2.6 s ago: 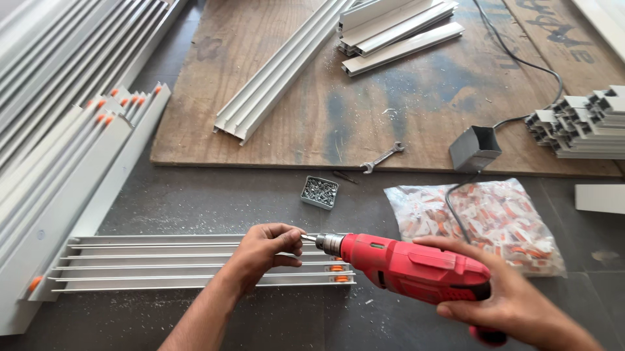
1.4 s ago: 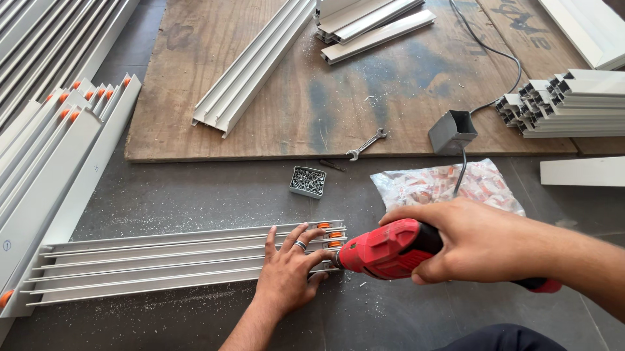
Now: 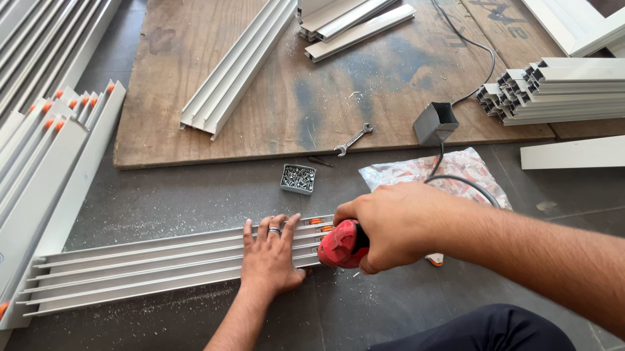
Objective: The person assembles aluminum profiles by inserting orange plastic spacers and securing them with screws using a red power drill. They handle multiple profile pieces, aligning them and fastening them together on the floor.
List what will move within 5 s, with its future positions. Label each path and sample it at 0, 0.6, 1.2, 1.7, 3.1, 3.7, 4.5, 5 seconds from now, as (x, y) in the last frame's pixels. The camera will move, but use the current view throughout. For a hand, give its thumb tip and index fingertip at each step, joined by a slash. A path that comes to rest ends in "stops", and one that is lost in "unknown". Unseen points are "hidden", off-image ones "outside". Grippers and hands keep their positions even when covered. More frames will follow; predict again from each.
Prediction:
red power drill: (344, 245) (343, 246) (342, 245) (340, 245) (381, 240) (411, 209) (397, 213) (383, 223)
bundle of aluminum profiles with orange inserts: (184, 266) (185, 264) (185, 264) (184, 263) (188, 257) (196, 247) stops
left hand: (298, 275)/(294, 213) (301, 271)/(294, 211) (300, 274)/(296, 212) (301, 273)/(295, 211) (310, 277)/(295, 209) (286, 173)/(286, 172) (291, 173)/(286, 172) (283, 191)/(283, 187)
right hand: (372, 272)/(344, 227) (374, 272)/(343, 230) (378, 270)/(345, 230) (374, 270)/(343, 229) (409, 270)/(371, 218) (426, 211)/(411, 205) (408, 217)/(397, 211) (392, 232)/(379, 216)

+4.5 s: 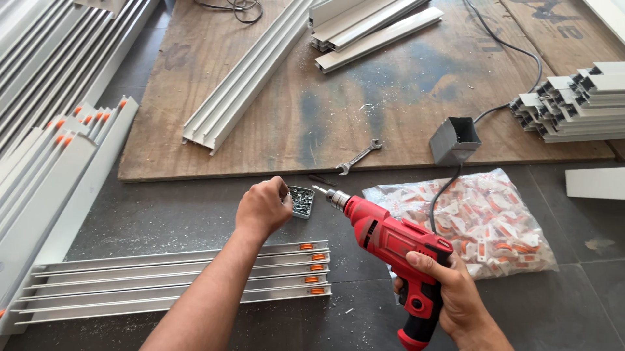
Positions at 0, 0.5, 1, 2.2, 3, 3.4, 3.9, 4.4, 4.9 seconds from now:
red power drill: (402, 249) (384, 260) (381, 264) (344, 274) (318, 275) (314, 280) (364, 250) (421, 241) (411, 248)
bundle of aluminum profiles with orange inserts: (178, 281) (178, 281) (178, 281) (173, 289) (172, 290) (174, 291) (175, 297) (188, 281) (188, 281)
left hand: (289, 196)/(284, 194) (279, 216)/(278, 212) (275, 224)/(275, 218) (309, 308)/(314, 270) (309, 306)/(312, 262) (309, 305)/(306, 261) (313, 303)/(301, 250) (295, 199)/(297, 195) (295, 187)/(292, 183)
right hand: (413, 256)/(403, 244) (392, 275)/(381, 250) (387, 278)/(382, 252) (353, 308)/(341, 248) (342, 313)/(319, 251) (351, 306)/(312, 256) (398, 282)/(354, 224) (437, 252)/(425, 241) (425, 257)/(413, 234)

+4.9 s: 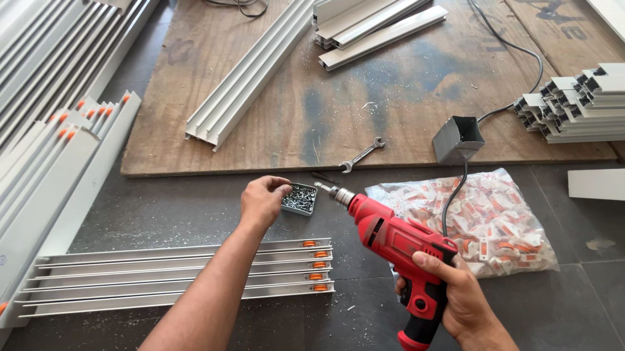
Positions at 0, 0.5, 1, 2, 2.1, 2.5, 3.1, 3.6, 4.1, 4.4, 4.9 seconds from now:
red power drill: (405, 248) (389, 258) (403, 266) (330, 252) (327, 252) (306, 253) (304, 259) (305, 261) (303, 270) (322, 264) (410, 247)
bundle of aluminum profiles with orange inserts: (180, 278) (180, 278) (180, 278) (170, 284) (168, 284) (172, 287) (168, 286) (166, 288) (171, 288) (168, 290) (182, 276)
small metal screw: hidden (290, 205) (297, 245) hidden hidden hidden hidden hidden hidden hidden hidden
left hand: (289, 185)/(287, 181) (285, 201)/(292, 205) (292, 240)/(298, 240) (310, 291)/(311, 258) (309, 290)/(312, 255) (311, 289)/(312, 254) (309, 289)/(309, 255) (309, 291)/(309, 256) (309, 288)/(308, 253) (311, 291)/(309, 254) (298, 204)/(294, 195)
right hand: (418, 257)/(408, 233) (403, 273)/(391, 250) (418, 301)/(413, 243) (341, 286)/(330, 226) (340, 287)/(327, 226) (321, 290)/(312, 237) (334, 289)/(305, 244) (341, 289)/(306, 244) (337, 286)/(294, 260) (360, 286)/(315, 247) (425, 256)/(413, 245)

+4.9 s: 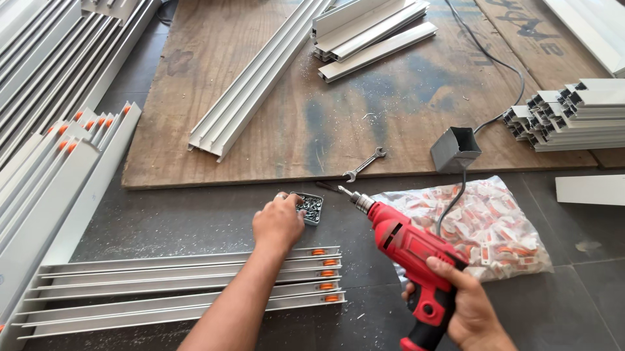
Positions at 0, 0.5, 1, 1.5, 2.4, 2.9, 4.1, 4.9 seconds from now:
red power drill: (415, 253) (412, 245) (394, 260) (381, 268) (390, 238) (368, 238) (335, 246) (380, 231)
left hand: (304, 213)/(298, 204) (301, 203)/(295, 203) (277, 206)/(284, 200) (272, 212)/(282, 210) (321, 281)/(323, 246) (324, 282)/(326, 248) (323, 280)/(315, 239) (317, 266)/(310, 232)
right hand: (431, 262)/(418, 251) (424, 251)/(413, 243) (409, 271)/(394, 256) (396, 280)/(381, 256) (395, 268)/(386, 212) (374, 266)/(359, 218) (371, 276)/(334, 228) (408, 253)/(379, 213)

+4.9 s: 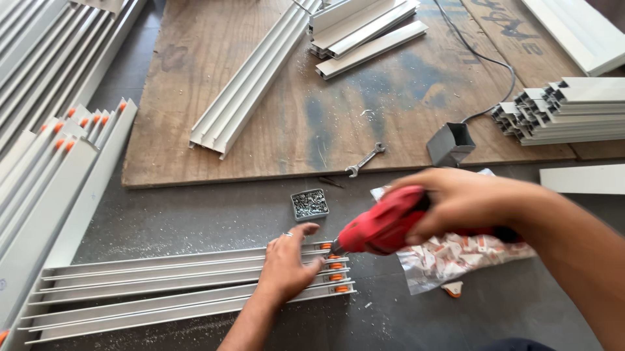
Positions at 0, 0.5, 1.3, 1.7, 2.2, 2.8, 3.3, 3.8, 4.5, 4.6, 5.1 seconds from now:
red power drill: (386, 222) (423, 239) (411, 245) (399, 254) (414, 255) (403, 216) (371, 211) (359, 209) (358, 208) (356, 210) (344, 216)
bundle of aluminum profiles with orange inserts: (190, 290) (213, 277) (213, 277) (213, 277) (213, 277) (201, 279) stops
small metal screw: hidden hidden (303, 197) (296, 204) (306, 220) hidden hidden hidden hidden hidden hidden
left hand: (321, 260)/(313, 227) (312, 203)/(308, 193) (302, 193)/(302, 196) (289, 201)/(299, 202) (301, 217)/(307, 218) (321, 259)/(322, 238) stops
right hand: (414, 243)/(383, 206) (441, 248)/(427, 241) (424, 253)/(412, 247) (420, 266)/(401, 241) (432, 273)/(419, 250) (405, 238)/(394, 196) (381, 234)/(368, 194) (376, 235)/(359, 194) (380, 237)/(355, 192) (381, 236)/(351, 197) (377, 238)/(340, 205)

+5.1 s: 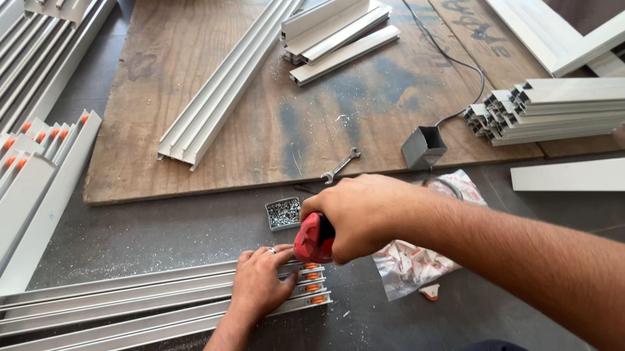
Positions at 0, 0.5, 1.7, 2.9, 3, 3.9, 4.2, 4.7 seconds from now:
red power drill: (314, 238) (321, 231) (316, 237) (394, 213) (417, 218) (433, 252) stops
bundle of aluminum profiles with orange inserts: (164, 306) (166, 303) (164, 304) (155, 314) (158, 310) (224, 232) (199, 216) (226, 282)
left hand: (297, 275)/(297, 250) (299, 274)/(298, 247) (300, 274)/(298, 248) (302, 301)/(280, 232) (267, 332)/(263, 239) (251, 258)/(220, 193) (226, 188)/(141, 190) (205, 252)/(125, 274)
right hand: (349, 260)/(312, 224) (353, 258)/(316, 217) (347, 264)/(317, 220) (409, 229)/(398, 190) (438, 226)/(423, 201) (349, 253)/(383, 226) outside/(266, 270) (315, 302)/(292, 245)

